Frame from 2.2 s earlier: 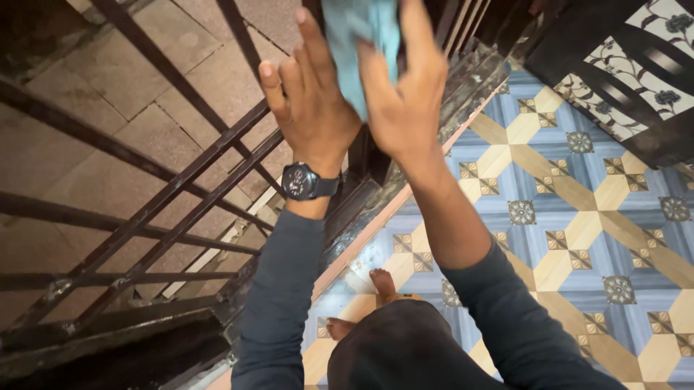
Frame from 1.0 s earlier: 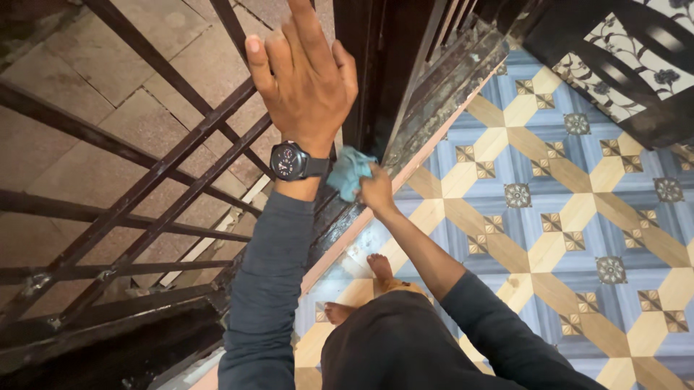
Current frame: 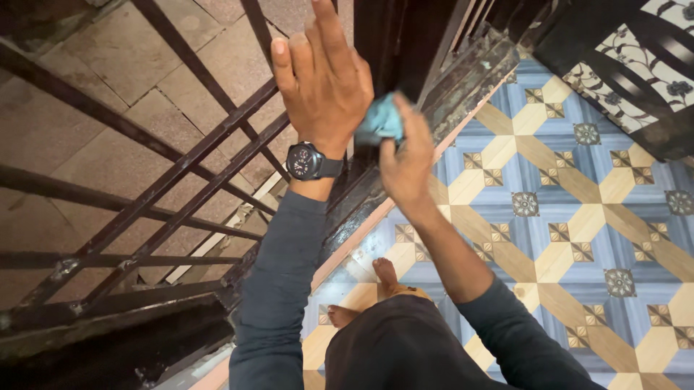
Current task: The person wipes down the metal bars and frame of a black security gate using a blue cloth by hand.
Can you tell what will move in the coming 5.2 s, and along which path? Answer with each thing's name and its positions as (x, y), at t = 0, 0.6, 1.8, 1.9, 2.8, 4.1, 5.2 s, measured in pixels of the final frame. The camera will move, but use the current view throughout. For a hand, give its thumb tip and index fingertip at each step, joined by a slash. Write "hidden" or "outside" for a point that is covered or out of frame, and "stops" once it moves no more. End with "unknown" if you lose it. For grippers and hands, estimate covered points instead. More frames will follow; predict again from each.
blue cloth: (382, 119) (385, 151) (437, 42) (425, 75) (387, 140) hidden outside
right hand: (389, 134)/(398, 96) (392, 145)/(397, 137) (420, 55)/(475, 25) (414, 80)/(462, 53) (376, 146)/(384, 131) outside outside

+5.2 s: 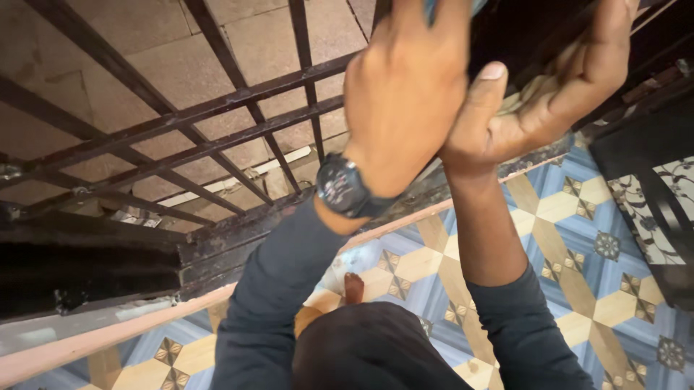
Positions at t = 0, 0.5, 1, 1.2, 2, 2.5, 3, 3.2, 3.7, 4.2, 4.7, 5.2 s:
blue cloth: (436, 9) (456, 15) (449, 25) (464, 10) (463, 18) (455, 34) (459, 22) (444, 36) (411, 114) (425, 90) (434, 85) (497, 8)
left hand: (466, 42)/(454, 14) (441, 63)/outside (433, 66)/outside (439, 49)/outside (440, 66)/outside (439, 73)/outside (444, 62)/outside (433, 79)/outside (411, 154)/(402, 86) (416, 125)/(427, 69) (432, 130)/(419, 83) (521, 30)/outside
right hand: (505, 66)/(630, 12) (497, 76)/(625, 17) (491, 78)/(630, 13) (490, 81)/(629, 15) (491, 85)/(629, 19) (493, 82)/(625, 14) (489, 84)/(615, 17) (489, 86)/(618, 20) (513, 83)/(633, 36) (517, 91)/(617, 55) (509, 93)/(613, 58) (520, 98)/(602, 50)

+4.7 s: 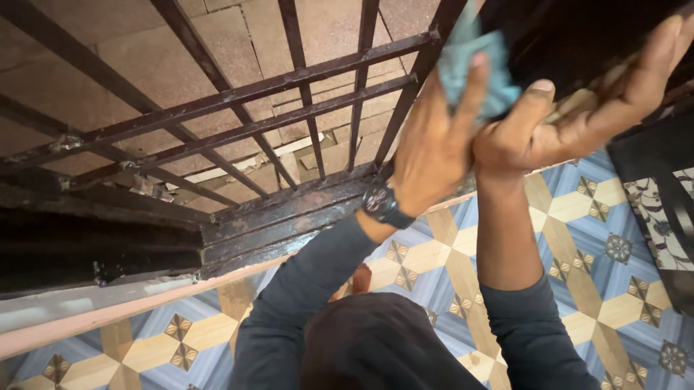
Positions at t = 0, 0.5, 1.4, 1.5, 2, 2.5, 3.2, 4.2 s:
blue cloth: (477, 70) outside outside outside outside (534, 14) hidden (449, 109)
left hand: (467, 118)/(468, 66) (579, 17)/outside outside outside outside (519, 62)/(529, 7) outside (443, 142)/(456, 98)
right hand: (552, 83)/(670, 49) (564, 88)/(655, 42) (561, 95)/(636, 41) (559, 98)/(635, 43) (562, 100)/(629, 55) (552, 102)/(641, 47) (555, 103)/(630, 52) (547, 109)/(611, 75)

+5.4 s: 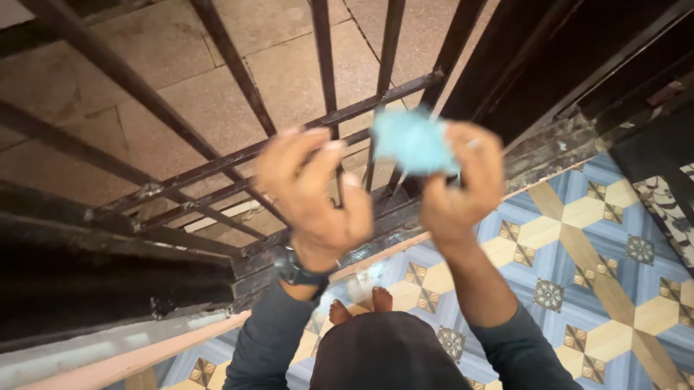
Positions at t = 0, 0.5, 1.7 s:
blue cloth: (413, 141) (391, 97) (371, 112)
left hand: (347, 177)/(331, 144) (299, 130)/(262, 110) (302, 143)/(290, 121)
right hand: (433, 152)/(445, 131) (388, 105)/(390, 90) (388, 129)/(387, 112)

